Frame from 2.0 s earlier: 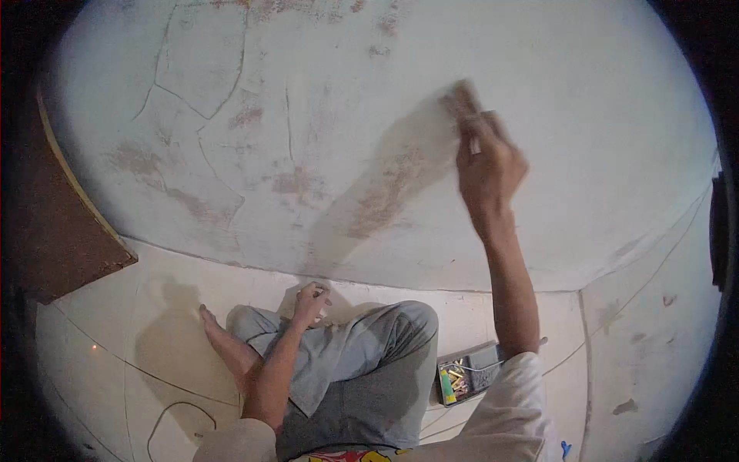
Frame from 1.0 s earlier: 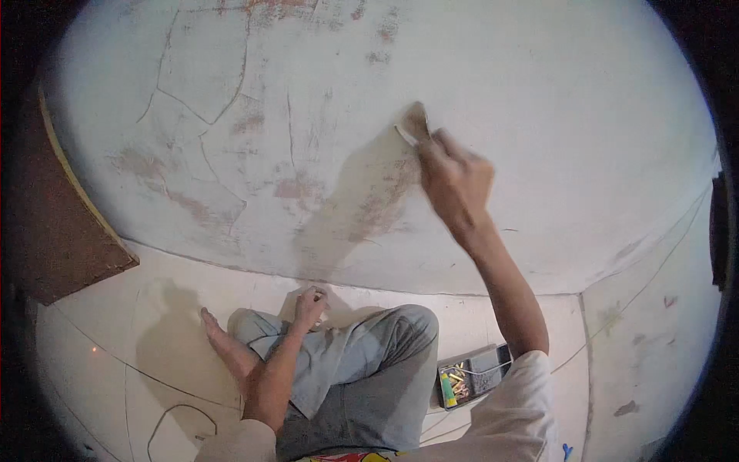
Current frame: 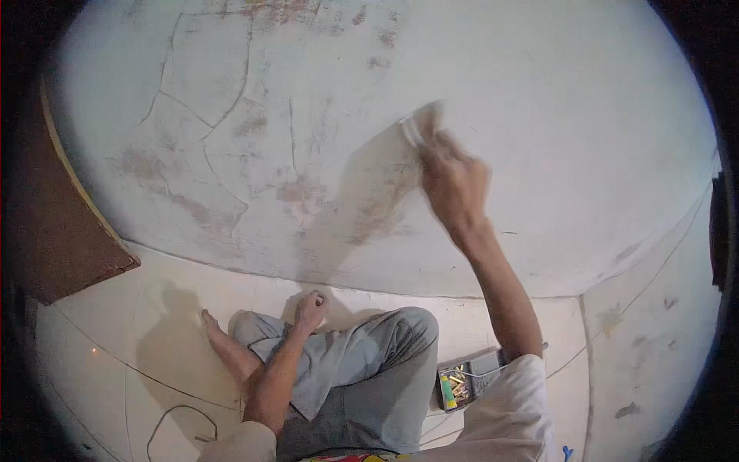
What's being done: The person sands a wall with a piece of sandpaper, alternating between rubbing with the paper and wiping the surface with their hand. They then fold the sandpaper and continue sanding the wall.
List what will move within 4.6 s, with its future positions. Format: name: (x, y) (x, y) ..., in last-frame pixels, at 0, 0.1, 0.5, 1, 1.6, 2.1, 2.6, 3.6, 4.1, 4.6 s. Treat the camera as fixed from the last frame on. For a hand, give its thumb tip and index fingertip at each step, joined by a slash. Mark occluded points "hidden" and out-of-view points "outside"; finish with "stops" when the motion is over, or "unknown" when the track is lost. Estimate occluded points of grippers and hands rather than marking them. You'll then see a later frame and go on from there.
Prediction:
folded piece of sandpaper: (423, 124) (439, 116) (441, 114) (473, 101) (425, 122) (443, 112) (469, 97) (446, 107) (412, 123) (411, 123)
right hand: (445, 141)/(443, 131) (452, 135)/(451, 126) (440, 140)/(433, 125) (449, 133)/(450, 123) (431, 142)/(432, 136) (435, 139)/(431, 125) (452, 130)/(448, 122) (456, 124)/(452, 112) (441, 140)/(436, 132) (435, 138)/(432, 126)

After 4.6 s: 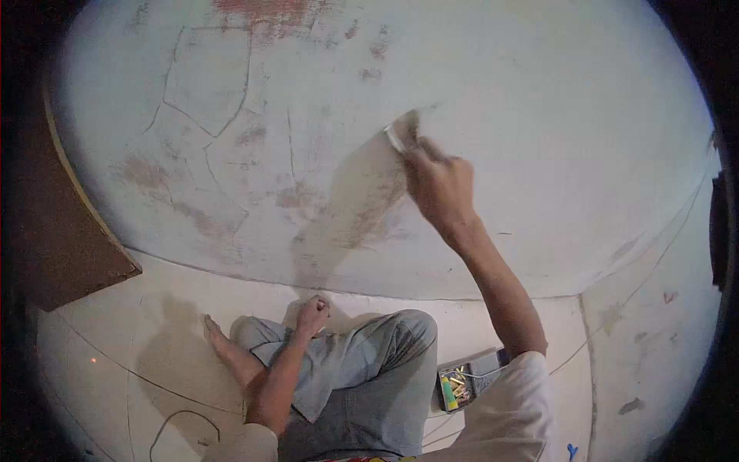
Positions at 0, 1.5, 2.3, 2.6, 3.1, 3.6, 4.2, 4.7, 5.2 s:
folded piece of sandpaper: (403, 131) (449, 109) (434, 117) (465, 101) (410, 137) (387, 148) (401, 136) (424, 124) (444, 111)
right hand: (426, 144)/(423, 132) (446, 140)/(443, 131) (445, 135)/(442, 123) (450, 133)/(445, 124) (434, 146)/(430, 137) (417, 159)/(407, 144) (434, 143)/(431, 130) (441, 146)/(433, 136) (440, 136)/(433, 116)

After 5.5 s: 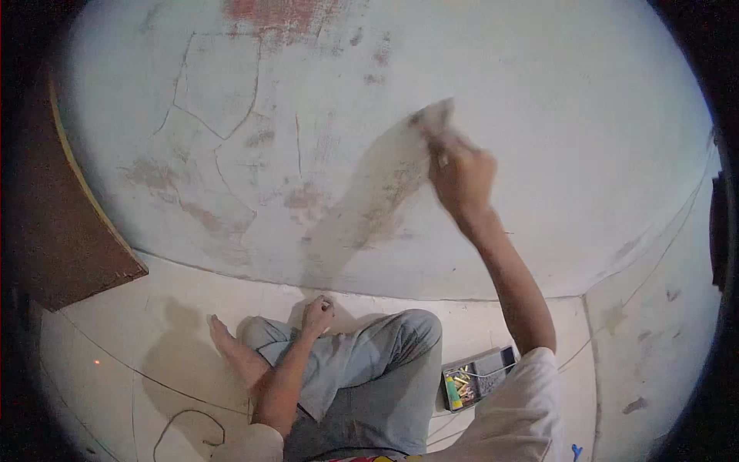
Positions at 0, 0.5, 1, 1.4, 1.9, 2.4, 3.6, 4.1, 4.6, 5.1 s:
folded piece of sandpaper: (435, 119) (466, 101) (420, 130) (345, 267) (333, 293) (339, 292) (337, 298) stops
left hand: (332, 302)/(331, 301) (333, 304)/(330, 303) (332, 304)/(329, 302) (332, 303)/(330, 302) (317, 287)/(328, 293) (328, 290)/(329, 289) (247, 358)/(235, 343) outside outside outside
right hand: (432, 141)/(428, 133) (449, 135)/(444, 122) (442, 146)/(436, 127) (344, 278)/(338, 261) (341, 294)/(339, 286) (343, 294)/(351, 275) (336, 295)/(336, 293) stops

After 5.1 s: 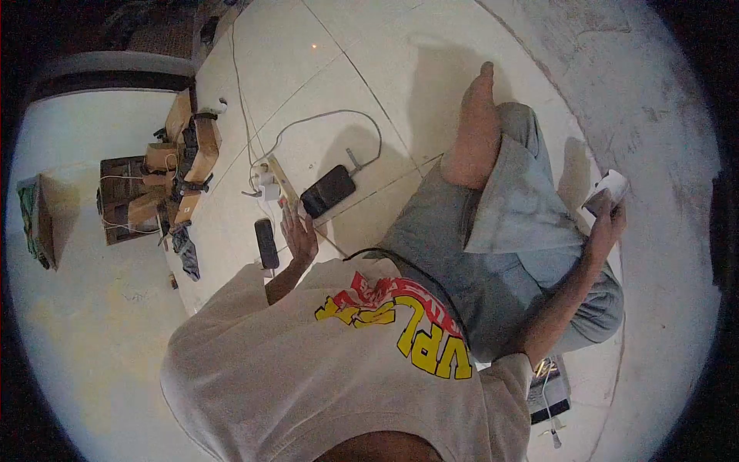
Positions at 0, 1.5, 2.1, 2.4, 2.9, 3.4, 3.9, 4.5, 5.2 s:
left hand: (309, 212)/(295, 197) (356, 178)/(358, 167) (595, 216)/(615, 185) (596, 204)/(623, 174) unknown
right hand: (608, 189)/(608, 183) (605, 194)/(610, 189) (616, 199)/(614, 197) (617, 200)/(613, 196) (618, 196)/(625, 188) (620, 200)/(630, 193) (617, 199)/(627, 193) stops

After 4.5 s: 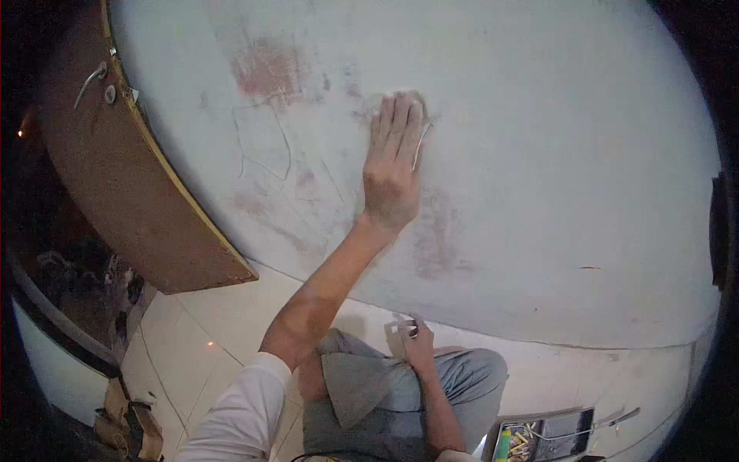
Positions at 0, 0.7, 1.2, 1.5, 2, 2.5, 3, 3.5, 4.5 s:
folded piece of sandpaper: (402, 121) (392, 169) (396, 120) (392, 165) (393, 124) (387, 108) (389, 144) (388, 163) (395, 98)
left hand: (420, 141)/(418, 101) (404, 181)/(402, 144) (407, 149)/(407, 107) (403, 178)/(404, 139) (404, 157)/(406, 113) (401, 143)/(399, 96) (398, 168)/(399, 128) (402, 170)/(400, 129) (399, 138)/(409, 82)

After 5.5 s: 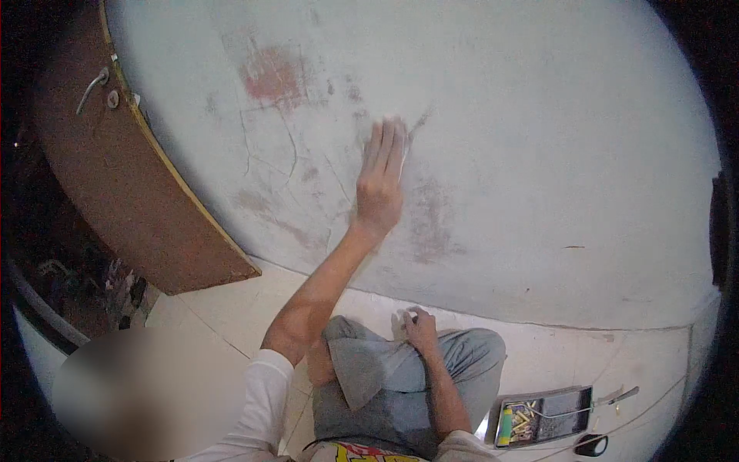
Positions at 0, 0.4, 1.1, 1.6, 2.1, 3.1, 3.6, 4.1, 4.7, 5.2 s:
folded piece of sandpaper: (388, 142) (389, 131) (391, 115) (386, 102) (383, 102) (381, 163) (380, 150) (402, 111) (369, 162) (402, 125)
left hand: (401, 159)/(396, 123) (402, 153)/(399, 118) (395, 143)/(403, 100) (401, 131)/(403, 90) (394, 130)/(395, 90) (395, 170)/(401, 138) (385, 162)/(400, 129) (394, 150)/(414, 115) (378, 176)/(393, 146) (403, 151)/(421, 119)
right hand: (400, 317)/(406, 307) (389, 327)/(398, 308) (390, 322)/(398, 308) (389, 325)/(398, 309) (390, 325)/(398, 305) (393, 321)/(402, 306) (391, 322)/(400, 307) stops

